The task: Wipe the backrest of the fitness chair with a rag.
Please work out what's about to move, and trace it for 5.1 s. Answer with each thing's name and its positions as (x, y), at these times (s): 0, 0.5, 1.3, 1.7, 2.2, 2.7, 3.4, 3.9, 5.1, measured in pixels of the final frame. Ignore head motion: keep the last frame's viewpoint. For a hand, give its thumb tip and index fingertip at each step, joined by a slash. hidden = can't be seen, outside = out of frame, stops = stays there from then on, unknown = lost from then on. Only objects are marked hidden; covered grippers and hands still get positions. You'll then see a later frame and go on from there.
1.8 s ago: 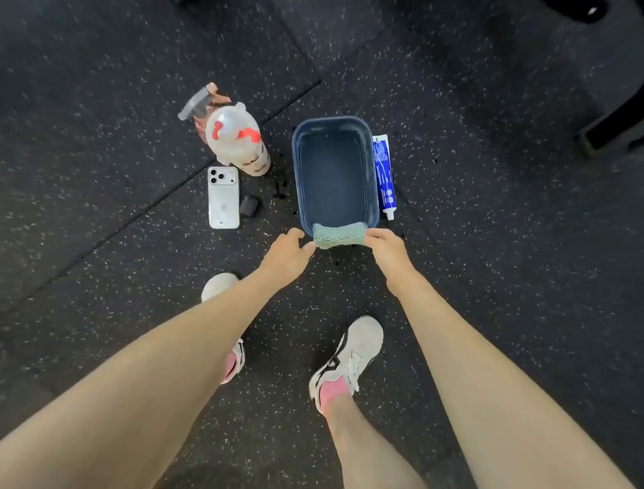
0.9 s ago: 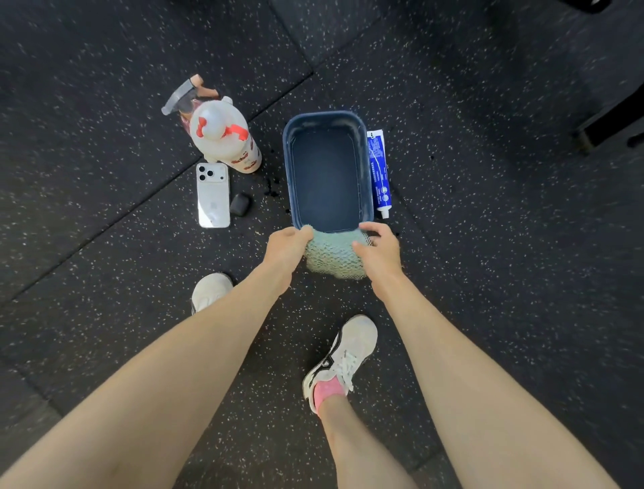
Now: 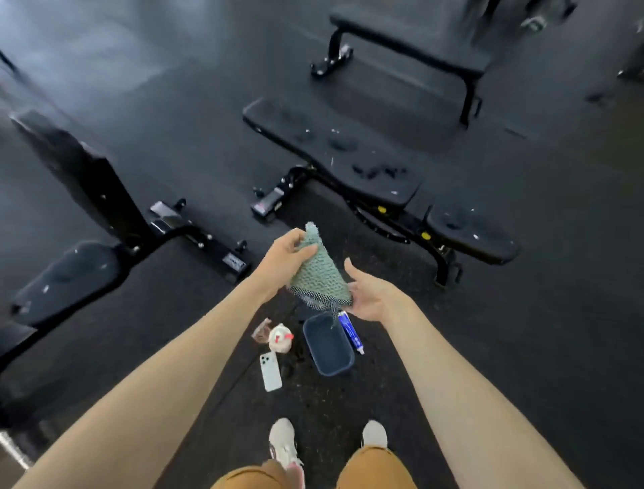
green knitted rag: (320, 273) (329, 243) (249, 254) (47, 286) outside outside outside outside (29, 151)
left hand: (317, 248)/(315, 251) (315, 222)/(319, 223) (198, 281)/(222, 276) (21, 284)/(29, 269) outside outside outside outside (25, 160)/(22, 144)
right hand: (344, 260)/(321, 287) (344, 226)/(332, 227) (290, 236)/(275, 229) (69, 270)/(54, 247) outside outside outside (30, 166)/(58, 160) (56, 153)/(79, 136)

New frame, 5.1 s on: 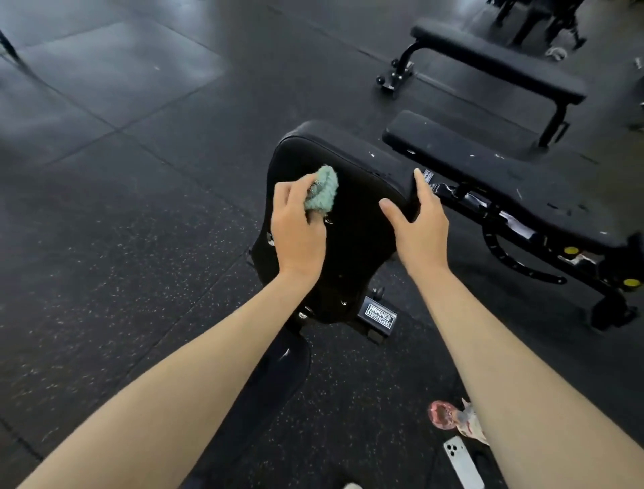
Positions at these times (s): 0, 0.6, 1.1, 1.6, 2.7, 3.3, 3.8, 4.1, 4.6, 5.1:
green knitted rag: (322, 191) (344, 193) (330, 188) (297, 192) (402, 235) (271, 190) (327, 213) (323, 226) (353, 237) (339, 222)
left hand: (309, 208)/(312, 178) (331, 209)/(337, 179) (324, 204)/(321, 174) (295, 207)/(291, 174) (392, 245)/(400, 226) (267, 208)/(259, 182) (319, 227)/(324, 209) (310, 243)/(317, 217) (344, 254)/(347, 228) (332, 242)/(330, 213)
right hand: (384, 197)/(421, 166) (388, 203)/(426, 168) (394, 257)/(421, 199) (384, 278)/(408, 226) (414, 270)/(398, 272) (397, 263)/(416, 221) (390, 270)/(415, 224) (395, 270)/(416, 224) (400, 271)/(416, 224) (411, 274)/(413, 226)

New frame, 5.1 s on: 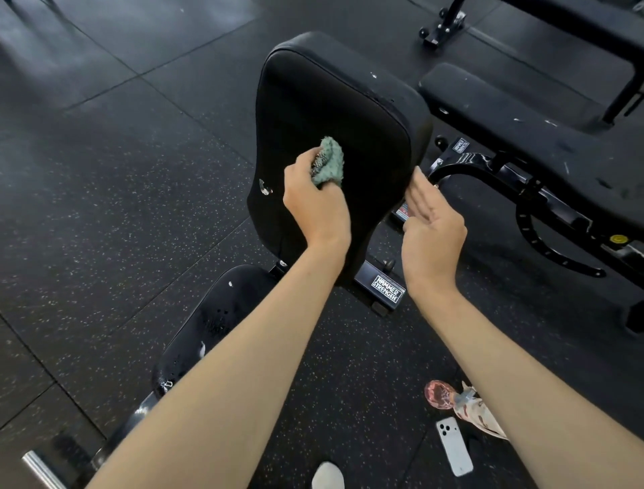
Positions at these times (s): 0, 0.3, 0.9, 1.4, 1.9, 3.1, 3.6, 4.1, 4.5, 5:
green knitted rag: (328, 163) (373, 193) (395, 185) (354, 210) (357, 218) (359, 212) (262, 150) (255, 155) (329, 200) (333, 209)
left hand: (318, 186)/(319, 151) (357, 213)/(364, 177) (382, 193)/(393, 177) (335, 221)/(348, 194) (339, 226)/(351, 202) (341, 219)/(359, 198) (249, 170)/(254, 138) (243, 173)/(247, 140) (312, 214)/(323, 184) (318, 221)/(327, 191)
right hand: (407, 232)/(416, 174) (405, 232)/(412, 174) (419, 217)/(411, 183) (406, 229)/(401, 190) (386, 229)/(401, 190) (386, 228)/(394, 195) (374, 214)/(393, 189) (377, 217)/(397, 194) (377, 213)/(399, 190) (399, 237)/(394, 191)

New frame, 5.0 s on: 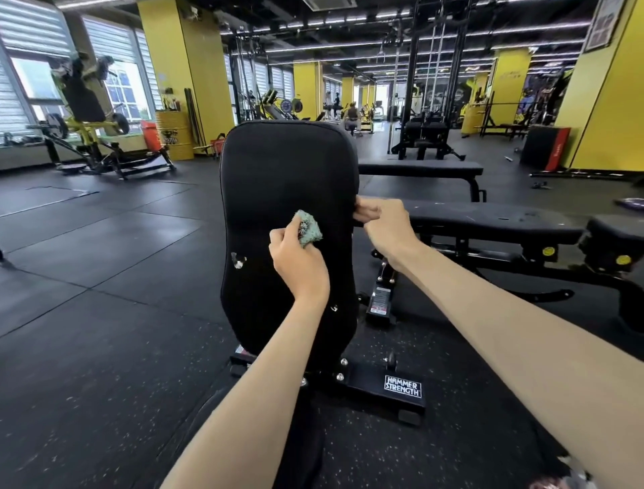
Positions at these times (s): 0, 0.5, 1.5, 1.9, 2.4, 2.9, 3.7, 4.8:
green knitted rag: (307, 229) (334, 224) (335, 264) (319, 256) (325, 292) (220, 249) (226, 246) (307, 289)
left hand: (297, 245)/(296, 214) (313, 239)/(333, 215) (319, 274)/(333, 254) (298, 268)/(314, 245) (305, 302)/(326, 280) (211, 270)/(213, 244) (217, 267)/(220, 243) (289, 303)/(305, 280)
right hand: (373, 233)/(350, 200) (380, 242)/(358, 205) (342, 283)/(344, 255) (340, 291)/(343, 253) (340, 282)/(334, 257) (330, 260)/(333, 257) stops

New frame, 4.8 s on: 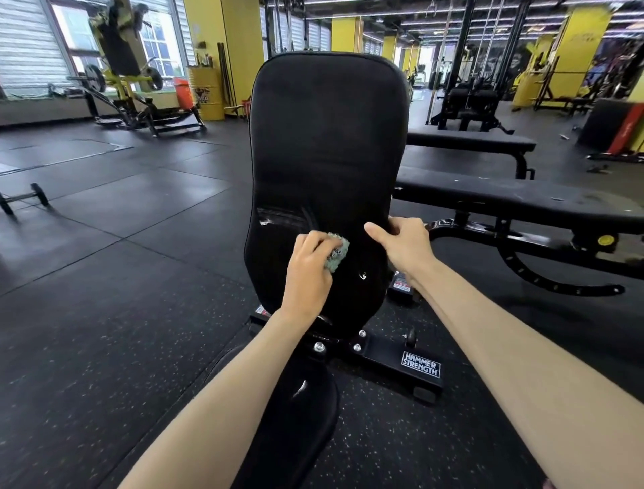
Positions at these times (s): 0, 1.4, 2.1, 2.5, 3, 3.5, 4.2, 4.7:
green knitted rag: (336, 252) (371, 259) (370, 285) (336, 304) (345, 275) (314, 266) (320, 306) (333, 324)
left hand: (315, 265)/(335, 243) (352, 271)/(368, 249) (352, 294)/(367, 272) (317, 315)/(333, 295) (333, 291)/(339, 263) (314, 276)/(308, 256) (320, 299)/(315, 296) (332, 309)/(338, 305)
right hand: (367, 224)/(369, 221) (388, 220)/(374, 222) (374, 241)/(377, 219) (370, 240)/(373, 220) (368, 242)/(369, 222) (370, 242)/(374, 219) (389, 262)/(375, 263) (340, 329)/(334, 305)

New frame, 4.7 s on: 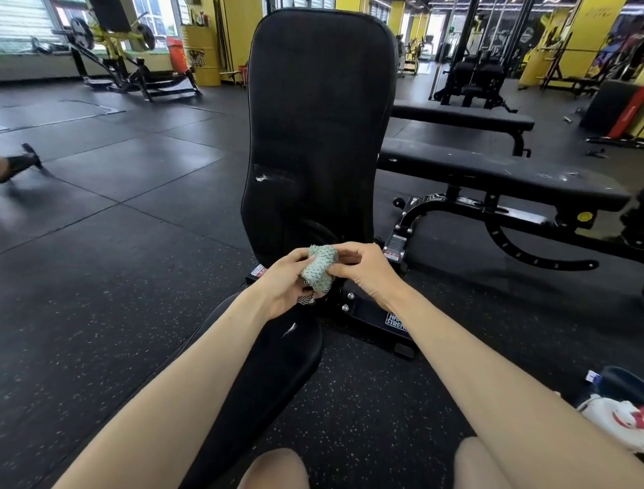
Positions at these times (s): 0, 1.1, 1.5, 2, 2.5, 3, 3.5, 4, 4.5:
green knitted rag: (320, 269) (324, 282) (320, 283) (320, 286) (309, 294) (331, 295) (329, 284) (322, 287) (314, 277)
left hand: (320, 256)/(326, 255) (309, 269)/(319, 261) (307, 272)/(307, 263) (311, 259)/(309, 257) (306, 258)/(306, 257) (298, 266)/(323, 296) (315, 293)/(320, 270) (284, 283)/(300, 283) (330, 267)/(316, 248)
right hand: (325, 272)/(321, 251) (327, 266)/(323, 274) (328, 282)/(326, 275) (333, 285)/(323, 280) (321, 292)/(314, 287) (333, 282)/(324, 270) (345, 275)/(337, 263) (356, 280)/(339, 279) (330, 246)/(321, 261)

